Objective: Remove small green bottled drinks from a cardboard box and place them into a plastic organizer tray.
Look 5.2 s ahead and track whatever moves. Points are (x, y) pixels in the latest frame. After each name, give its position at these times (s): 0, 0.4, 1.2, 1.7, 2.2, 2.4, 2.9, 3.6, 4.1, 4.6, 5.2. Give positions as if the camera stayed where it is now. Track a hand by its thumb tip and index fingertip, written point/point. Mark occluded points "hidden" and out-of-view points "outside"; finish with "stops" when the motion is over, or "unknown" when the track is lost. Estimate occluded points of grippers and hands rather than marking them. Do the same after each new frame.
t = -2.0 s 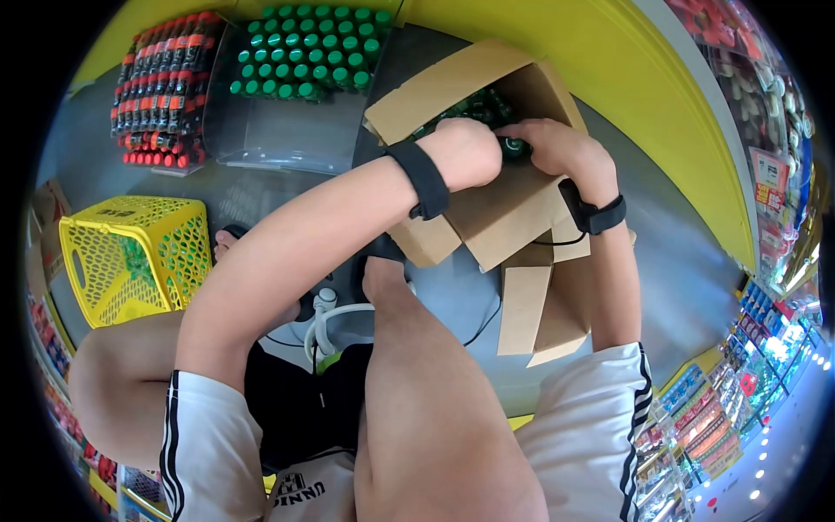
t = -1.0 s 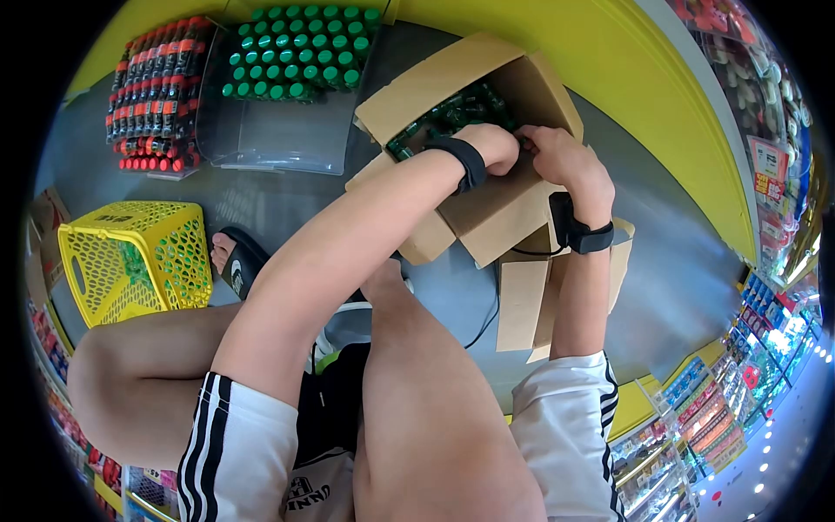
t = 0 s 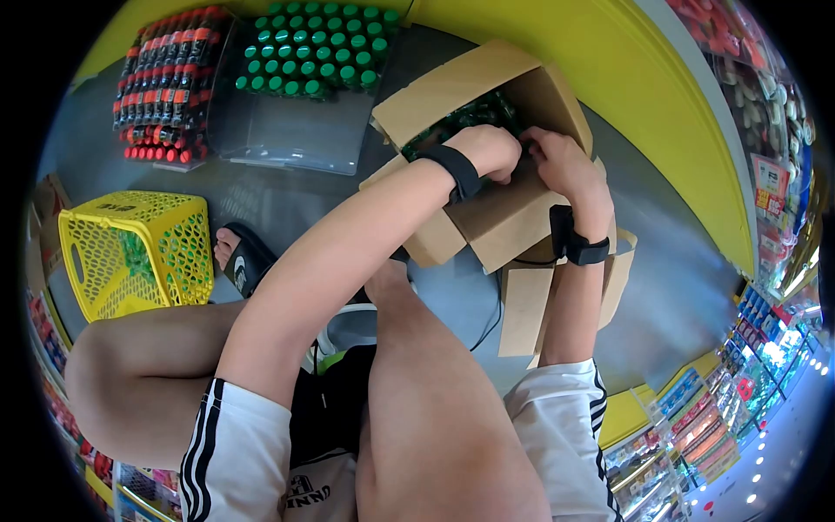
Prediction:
small green bottle: (524, 150) (486, 152) (340, 143) (264, 140) (297, 113) (306, 102) (314, 97) (322, 94) (325, 93) (327, 92) (334, 90)
left hand: (505, 172)/(495, 152) (476, 151)/(476, 149) (420, 156)/(419, 126) (337, 135)/(346, 102) (324, 126)/(321, 110) (333, 125)/(333, 113) (335, 123)/(334, 108) (337, 125)/(333, 106) (336, 123)/(333, 106) (334, 126)/(332, 109) (328, 108)/(333, 99)
right hand: (539, 148)/(522, 133) (515, 146)/(502, 130) (468, 141)/(466, 120) (349, 127)/(359, 110) (327, 106)/(338, 93) (329, 96)/(341, 82) (331, 95)/(338, 78) (328, 94)/(335, 77) (330, 90)/(336, 80) (328, 87)/(333, 85) (334, 112)/(337, 104)

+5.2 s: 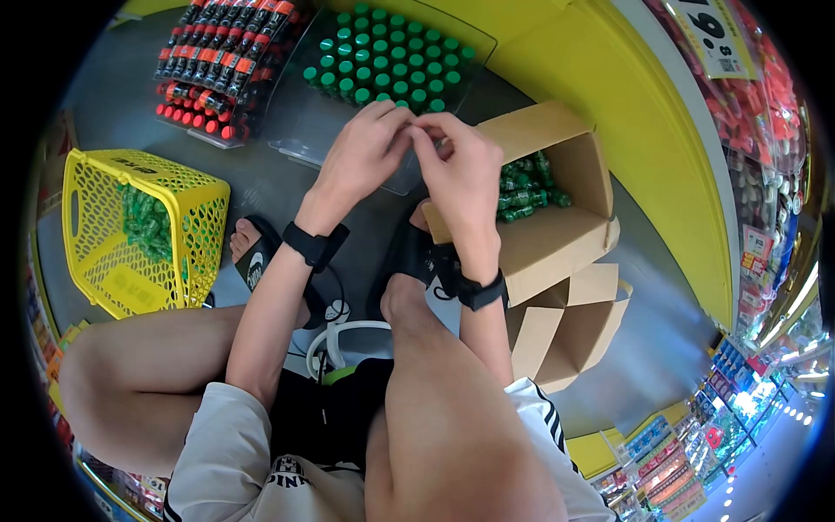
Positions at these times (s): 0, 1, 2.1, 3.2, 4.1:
small green bottle: hidden hidden hidden (544, 177) (521, 165)
left hand: (410, 127)/(414, 120) (512, 206)/(518, 194) (512, 192)/(510, 185) (515, 198)/(518, 187) (478, 174)/(505, 142)
right hand: (424, 135)/(427, 128) (535, 199)/(538, 192) (535, 157)/(530, 134) (541, 166)/(538, 166) (542, 165)/(541, 169)

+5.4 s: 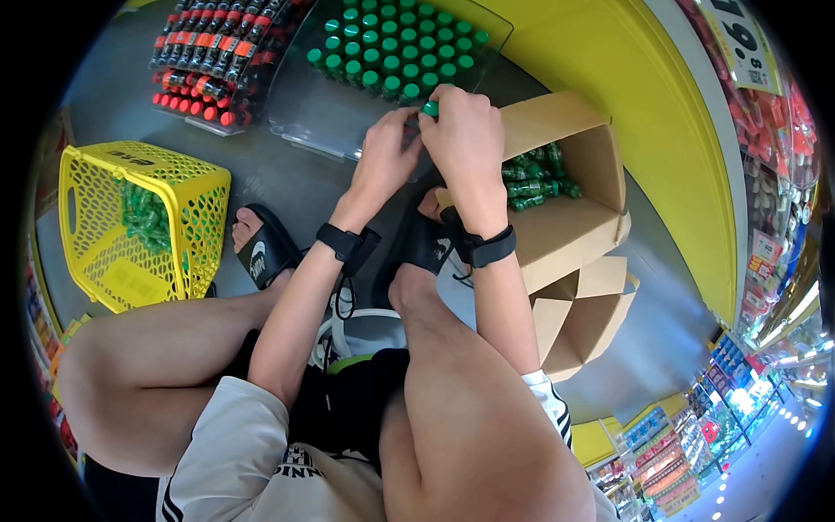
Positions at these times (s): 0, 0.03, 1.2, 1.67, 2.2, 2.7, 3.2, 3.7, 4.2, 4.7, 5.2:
left hand: (420, 130)/(417, 107) (419, 129)/(416, 106) (413, 131)/(415, 112) (416, 134)/(418, 110) (409, 125)/(411, 115) (511, 168)/(509, 160) (531, 197)/(539, 190) (541, 177)/(532, 174) (531, 170)/(526, 164) (545, 168)/(541, 157) (549, 191)/(556, 180)
right hand: (424, 111)/(437, 100) (424, 111)/(437, 99) (434, 101)/(439, 95) (426, 98)/(439, 93) (386, 100)/(399, 100) (540, 139)/(543, 144) (555, 162)/(557, 158) (541, 170)/(538, 157) (540, 162)/(538, 156) (562, 186)/(558, 180) (580, 187)/(570, 171)

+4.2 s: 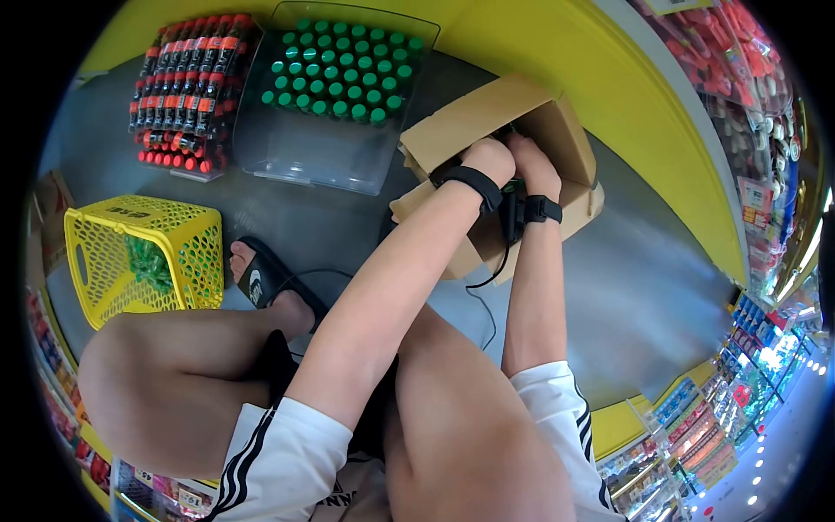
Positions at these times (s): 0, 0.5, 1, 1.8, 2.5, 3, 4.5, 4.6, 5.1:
small green bottle: hidden hidden (539, 167) (532, 149) (288, 138) (266, 108) (268, 109) (269, 108) (275, 116)
left hand: (494, 161)/(488, 156) (505, 156)/(501, 146) (507, 178)/(513, 166) (510, 177)/(497, 161) (301, 148)/(275, 130) (298, 131)/(288, 116) (294, 121)/(290, 110) (294, 121)/(292, 111) (300, 129)/(296, 128)
right hand: (505, 151)/(504, 145) (529, 170)/(525, 166) (547, 168)/(535, 153) (553, 135)/(538, 134) (279, 136)/(283, 121) (263, 125)/(263, 114) (276, 118)/(271, 110) (276, 119)/(270, 110) (278, 118)/(284, 110)

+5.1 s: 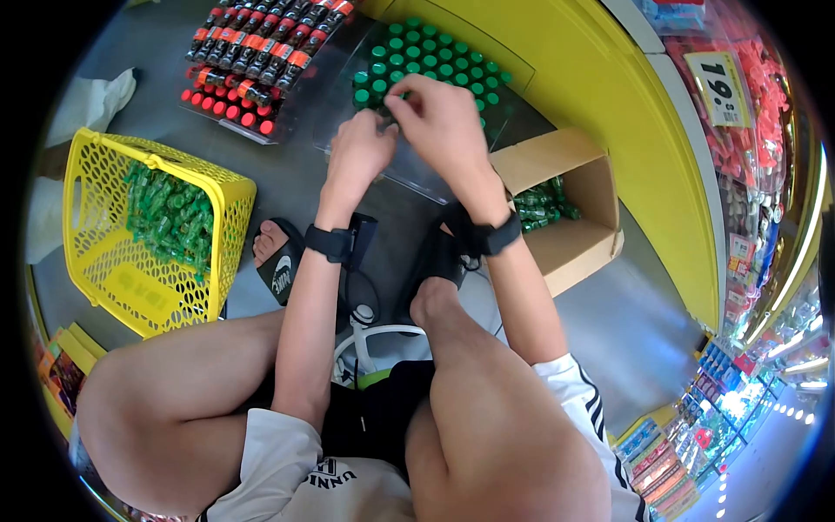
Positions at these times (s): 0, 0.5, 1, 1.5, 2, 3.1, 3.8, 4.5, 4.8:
small green bottle: hidden hidden hidden hidden hidden (544, 219) (556, 213) (558, 210) (563, 207)
left hand: (394, 118)/(384, 116) (544, 194)/(544, 191) (539, 217)/(535, 217) (519, 225)/(515, 223) (525, 218)/(519, 214) (518, 228)/(520, 224) (536, 220)/(541, 218) (545, 219)/(550, 219) (547, 221)/(557, 218)
right hand: (405, 99)/(409, 94) (557, 200)/(557, 195) (556, 208)/(555, 189) (544, 218)/(544, 201) (544, 220)/(545, 207) (551, 220)/(539, 211) (559, 214)/(544, 200) (557, 202)/(549, 200) (559, 200)/(551, 200)

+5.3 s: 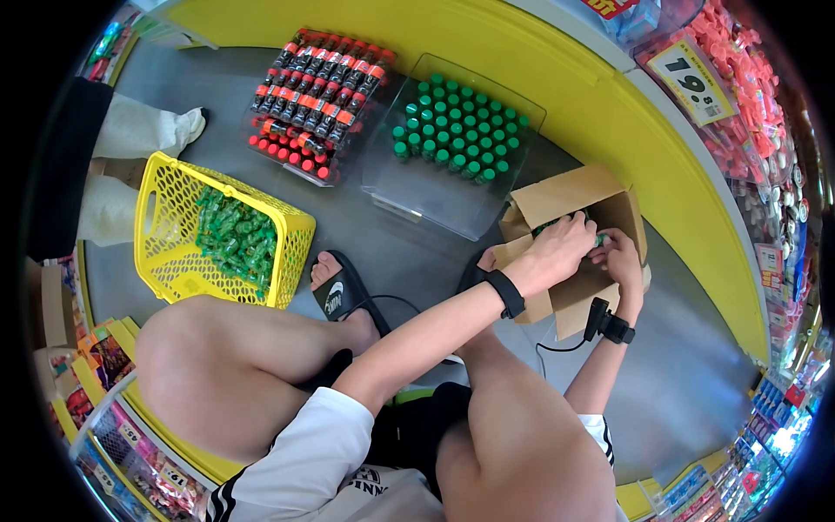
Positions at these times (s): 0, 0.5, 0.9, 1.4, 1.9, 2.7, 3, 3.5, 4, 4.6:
small green bottle: (598, 240) (584, 219) (494, 176) (412, 162) (411, 158) stops
left hand: (575, 242)/(581, 230) (562, 226)/(564, 202) (485, 184)/(479, 161) (421, 172)/(409, 157) (420, 171)/(413, 173) (418, 173)/(409, 173) (417, 172)/(409, 172) (423, 166)/(414, 171) (420, 167)/(415, 170) (496, 177)/(479, 181)
right hand: (607, 236)/(599, 232) (605, 203)/(603, 197) (505, 170)/(512, 157) (420, 161)/(426, 148) (416, 159)/(424, 151) (413, 157)/(421, 148) (412, 157)/(420, 146) (419, 158)/(425, 148) (421, 159)/(424, 148) (526, 177)/(528, 176)

